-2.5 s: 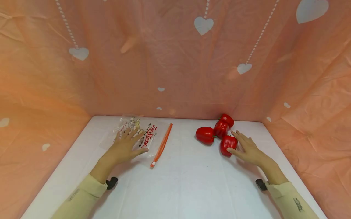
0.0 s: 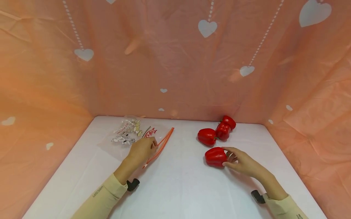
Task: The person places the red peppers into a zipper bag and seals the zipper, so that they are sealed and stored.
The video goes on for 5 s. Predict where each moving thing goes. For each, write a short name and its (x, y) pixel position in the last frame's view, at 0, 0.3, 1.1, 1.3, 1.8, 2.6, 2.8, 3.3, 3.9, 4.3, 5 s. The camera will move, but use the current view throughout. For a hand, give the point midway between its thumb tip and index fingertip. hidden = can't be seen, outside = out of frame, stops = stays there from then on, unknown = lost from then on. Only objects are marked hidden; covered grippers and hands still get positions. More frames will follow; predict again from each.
red bell pepper: (216, 157) (214, 157) (196, 153) (192, 150) (182, 145) (174, 142) (173, 142) (169, 142) (163, 143) (160, 143) (156, 142)
left hand: (155, 148) (155, 147) (155, 145) (155, 144) (156, 144) (157, 144) (157, 143) (157, 142) (156, 140) stops
right hand: (220, 157) (218, 158) (200, 153) (196, 151) (187, 147) (178, 143) (177, 144) (172, 143) (166, 144) (163, 143) (159, 142)

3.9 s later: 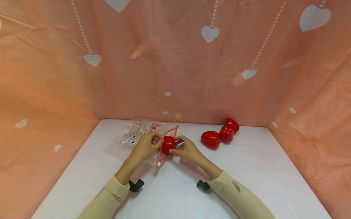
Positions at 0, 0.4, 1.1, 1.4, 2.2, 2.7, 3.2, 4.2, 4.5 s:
red bell pepper: (167, 145) (165, 145) (160, 144) (158, 143) (151, 147) stops
right hand: (170, 146) (167, 145) (163, 144) (161, 144) (168, 145) (183, 143) (195, 140) (213, 136) (214, 137)

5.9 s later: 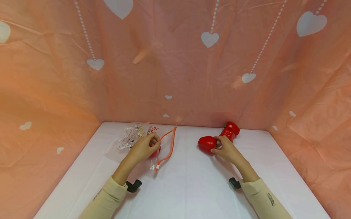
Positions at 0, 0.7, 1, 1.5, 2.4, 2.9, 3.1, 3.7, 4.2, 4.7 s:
red bell pepper: (207, 144) (201, 146) (194, 146) (184, 149) (170, 152) (168, 152) (167, 151) (165, 150) (161, 148) (157, 146)
right hand: (211, 145) (204, 146) (198, 147) (188, 150) (174, 152) (172, 152) (171, 152) (169, 149) (165, 148) (161, 149)

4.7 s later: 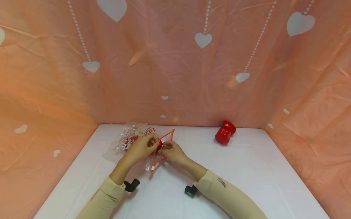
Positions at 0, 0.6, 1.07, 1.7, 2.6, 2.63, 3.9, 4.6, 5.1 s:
right hand: (158, 149) (164, 149) (174, 148) (193, 146) (216, 138) (216, 138) (222, 133) stops

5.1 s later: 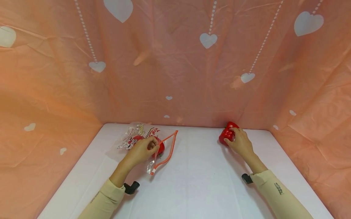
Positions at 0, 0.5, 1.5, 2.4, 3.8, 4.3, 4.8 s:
red bell pepper: (227, 137) (219, 137) (199, 143) (187, 146) (170, 147) (167, 145) (163, 143)
right hand: (226, 134) (220, 136) (203, 142) (192, 147) (175, 152) (172, 148) (167, 147)

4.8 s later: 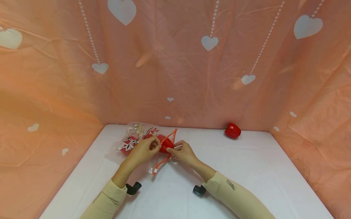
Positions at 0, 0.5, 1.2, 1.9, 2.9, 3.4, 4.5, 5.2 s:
red bell pepper: (165, 144) (162, 141) (159, 140) (156, 139) (157, 144) stops
right hand: (169, 148) (167, 147) (165, 145) (162, 147) (170, 151) (181, 152) (207, 145) (220, 135)

